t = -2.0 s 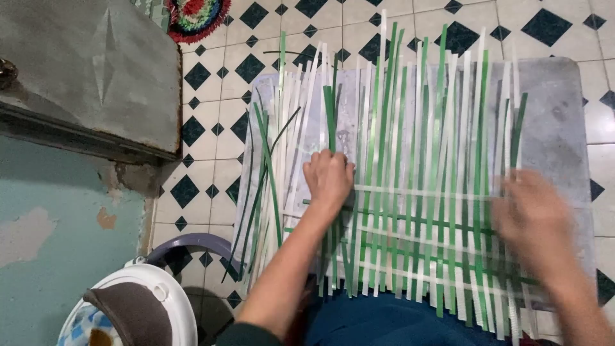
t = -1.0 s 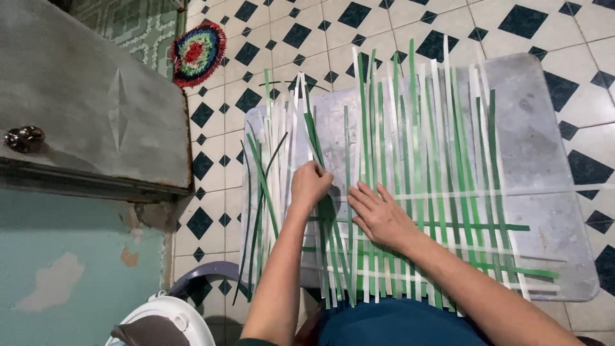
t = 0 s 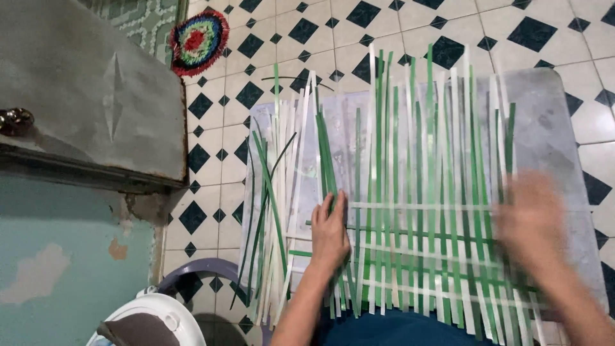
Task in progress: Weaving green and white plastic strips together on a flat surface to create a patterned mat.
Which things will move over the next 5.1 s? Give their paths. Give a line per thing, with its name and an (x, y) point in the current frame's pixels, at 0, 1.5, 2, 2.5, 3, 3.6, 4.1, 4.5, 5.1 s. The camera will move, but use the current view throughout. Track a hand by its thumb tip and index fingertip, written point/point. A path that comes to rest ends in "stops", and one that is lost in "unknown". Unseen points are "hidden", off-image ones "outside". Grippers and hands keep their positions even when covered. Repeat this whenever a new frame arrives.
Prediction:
left hand: (338, 227)/(340, 191) (340, 229)/(336, 212) (332, 219)/(325, 203) (332, 218)/(326, 203) (332, 218)/(327, 208) (338, 222)/(332, 218) (337, 214)/(333, 216) (333, 214)/(332, 216) (331, 225)/(329, 220)
right hand: (497, 210)/(507, 176) (547, 207)/(550, 207) (342, 207)/(336, 194) (345, 202)/(334, 194) (340, 202)/(332, 197) (334, 183)/(344, 183) (342, 211)/(348, 205) stops

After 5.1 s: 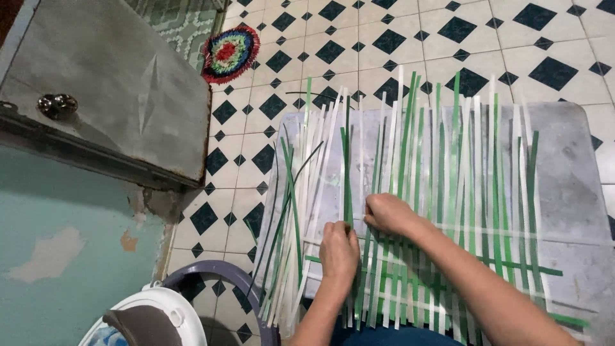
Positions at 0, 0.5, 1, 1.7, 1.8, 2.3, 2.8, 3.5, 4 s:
white plastic cross strip: (476, 230) (463, 226) (467, 226) (471, 224) (468, 223) (457, 226) (448, 224) (442, 215) (443, 221)
small bunch of green and white strips: (350, 216) (354, 218) (352, 212) (355, 210) (353, 211) (357, 203) stops
left hand: (350, 234)/(348, 229) (355, 234)/(351, 232) (347, 226)/(347, 227) (347, 227)/(346, 225) (347, 227)/(341, 219) (337, 226)/(334, 220) (332, 229)/(331, 227) (339, 217)/(336, 212) (332, 221)/(330, 222)
right hand: (365, 220)/(370, 218) (361, 222)/(367, 217) (361, 221)/(367, 217) (358, 220)/(361, 216) (360, 221)/(362, 215) (563, 220)/(575, 203) (562, 225)/(580, 233) (552, 221)/(552, 219) (543, 245)/(542, 245)

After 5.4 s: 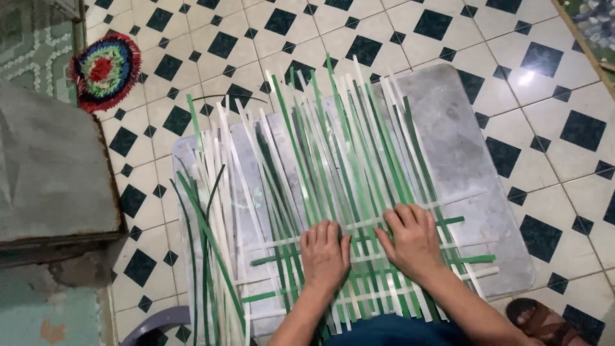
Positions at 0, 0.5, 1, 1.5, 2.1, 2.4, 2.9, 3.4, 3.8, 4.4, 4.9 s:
white plastic cross strip: (370, 222) (361, 229) (353, 228) (360, 236) (371, 262) (371, 262) (371, 262) (371, 262) (371, 262) (371, 262) (362, 236)
green and white woven mat: (360, 207) (356, 210) (352, 211) (356, 211) (357, 220) (355, 220) (359, 220) (357, 212) (366, 215) (356, 216) (357, 210)
left hand: (348, 236)/(337, 225) (348, 235)/(337, 229) (314, 244)/(297, 237) (314, 247)/(296, 236) (321, 255)/(289, 220) (310, 263)/(267, 229) (318, 280)/(289, 239) (301, 267)/(271, 241) (349, 261)/(319, 219) (371, 250)/(345, 218) (363, 241)/(348, 226)
right hand: (376, 229)/(386, 217) (374, 229)/(386, 221) (402, 222)/(414, 208) (402, 221)/(417, 209) (398, 226)/(401, 188) (342, 246)/(339, 207) (311, 264)/(302, 225) (442, 216)/(445, 196) (429, 207)/(429, 180) (382, 225)/(387, 189) (372, 234)/(376, 215)

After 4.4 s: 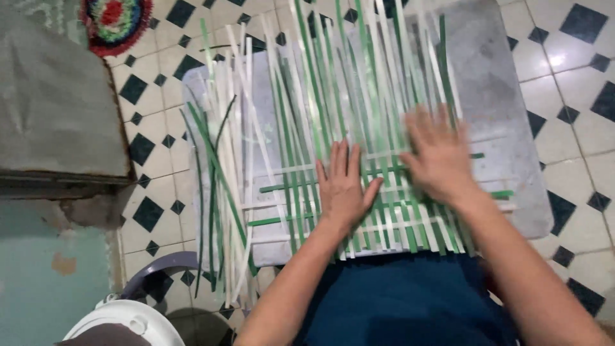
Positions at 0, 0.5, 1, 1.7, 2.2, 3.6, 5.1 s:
white plastic cross strip: (380, 155) (378, 145) (366, 151) (363, 160) (385, 154) (379, 159) (379, 159)
green and white woven mat: (370, 144) (369, 134) (361, 138) (363, 151) (360, 158) stops
left hand: (382, 180)/(358, 145) (373, 174)/(360, 157) (372, 169)/(350, 153) (285, 181)/(280, 173) (271, 196)/(269, 193) (305, 255)/(290, 180) (353, 225)/(334, 161)
right hand: (397, 154)/(406, 115) (384, 167)/(389, 149) (384, 166)/(393, 151) (403, 169)/(400, 146) (410, 194)/(416, 152) stops

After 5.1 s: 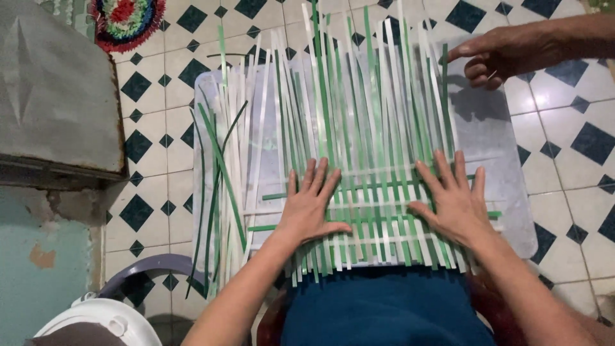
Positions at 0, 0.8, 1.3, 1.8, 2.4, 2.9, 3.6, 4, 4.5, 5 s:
green and white woven mat: (370, 159) (370, 159) (377, 165) (384, 157) (378, 166) stops
left hand: (354, 233)/(340, 170) (364, 228)/(346, 170) (403, 250)/(380, 183) (402, 240)/(383, 185) (401, 235)/(385, 186) (406, 232)/(398, 188) (321, 224)/(324, 204) (288, 262)/(290, 229) (314, 259)/(311, 239) (380, 267)/(365, 209)
right hand: (407, 205)/(417, 164) (408, 203)/(417, 164) (388, 215)/(399, 171) (388, 216)/(391, 178) (389, 216)/(391, 181) (405, 218)/(411, 177) (375, 231)/(380, 195) (377, 236)/(385, 198) (371, 244)/(376, 197) (373, 252)/(372, 200)

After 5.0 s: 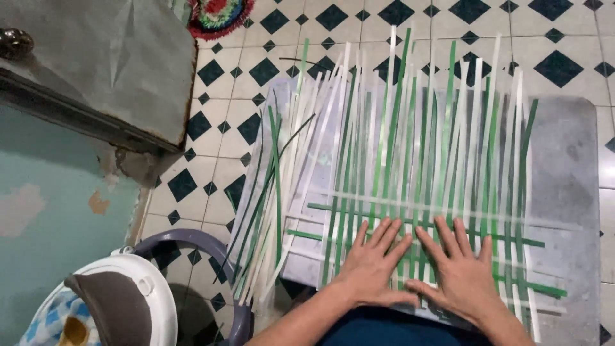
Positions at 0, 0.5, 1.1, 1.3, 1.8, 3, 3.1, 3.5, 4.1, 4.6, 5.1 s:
long green plastic strip: (302, 77) (302, 77) (302, 77) (302, 77) (302, 77) (302, 77) (302, 77) (279, 180) (278, 189) (279, 180) (303, 132)
left hand: (417, 295)/(412, 232) (398, 212)/(385, 197) (402, 209)/(388, 195) (401, 210)/(386, 198) (399, 213)/(384, 202) (300, 202)/(299, 193) (300, 201)/(296, 194) (281, 195)/(269, 186) (279, 193)/(276, 190) (290, 185)/(286, 187) (310, 126)/(312, 121)
right hand: (407, 279)/(419, 226) (429, 238)/(449, 210) (453, 231)/(487, 208) (451, 230)/(486, 213) (454, 228)/(489, 220) (534, 249)/(568, 228) unknown

